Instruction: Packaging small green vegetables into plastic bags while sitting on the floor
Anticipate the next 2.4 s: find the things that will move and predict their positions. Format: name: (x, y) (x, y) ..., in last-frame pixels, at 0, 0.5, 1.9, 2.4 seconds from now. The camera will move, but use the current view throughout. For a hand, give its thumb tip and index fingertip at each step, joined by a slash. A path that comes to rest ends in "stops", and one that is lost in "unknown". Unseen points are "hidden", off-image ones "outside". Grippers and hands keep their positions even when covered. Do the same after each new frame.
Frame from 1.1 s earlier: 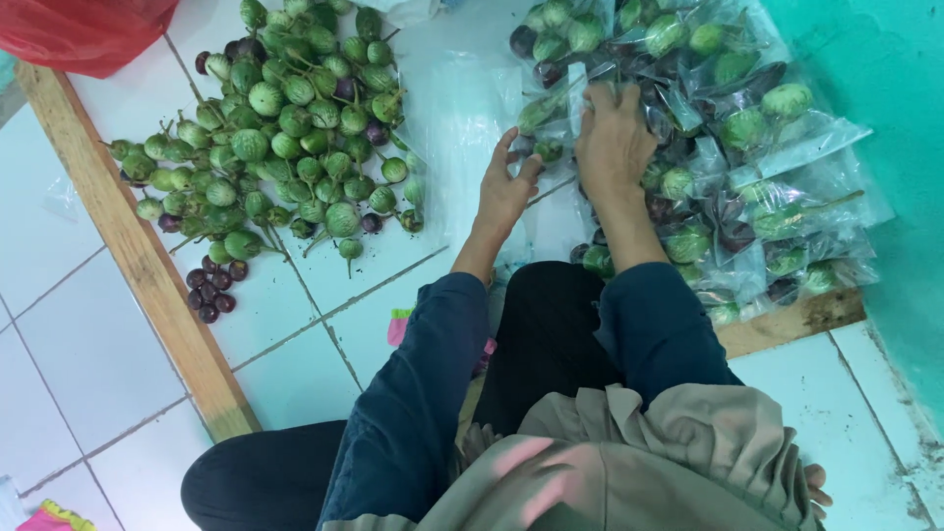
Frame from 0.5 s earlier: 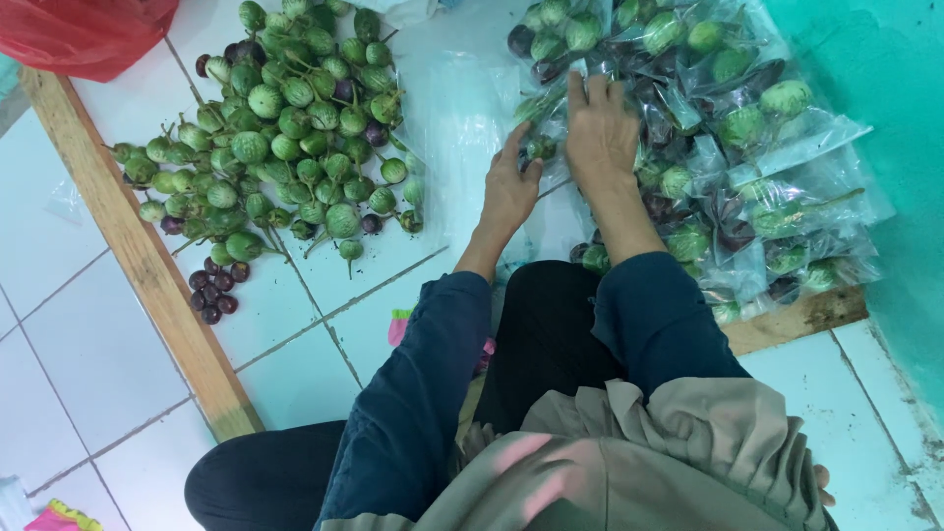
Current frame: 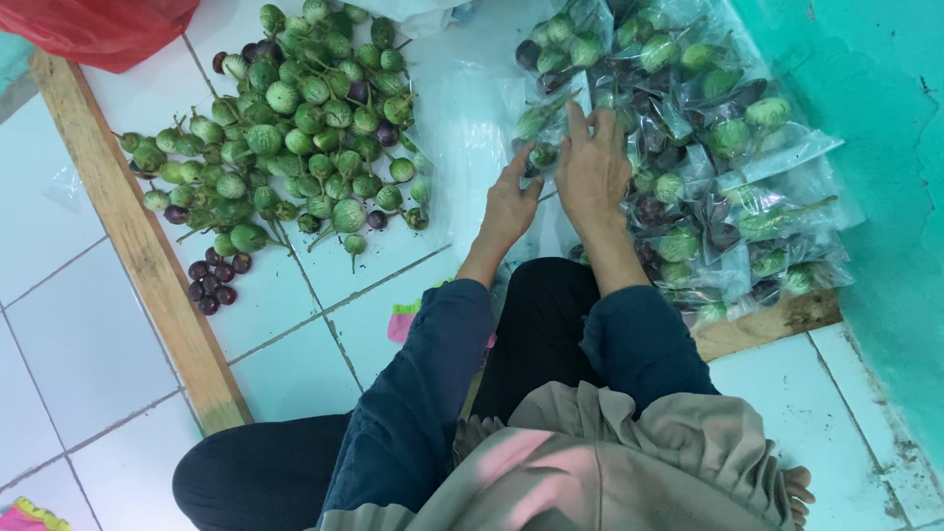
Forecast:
small dark purple-brown round vegetable: (242, 263) (242, 263) hidden (278, 264)
left hand: (540, 179)/(535, 141) (385, 293)/(385, 272) (269, 272)/(254, 254) (286, 269)/(275, 261)
right hand: (565, 137)/(572, 105) (426, 272)/(423, 247) (346, 346)/(329, 334) (352, 341)/(333, 331)

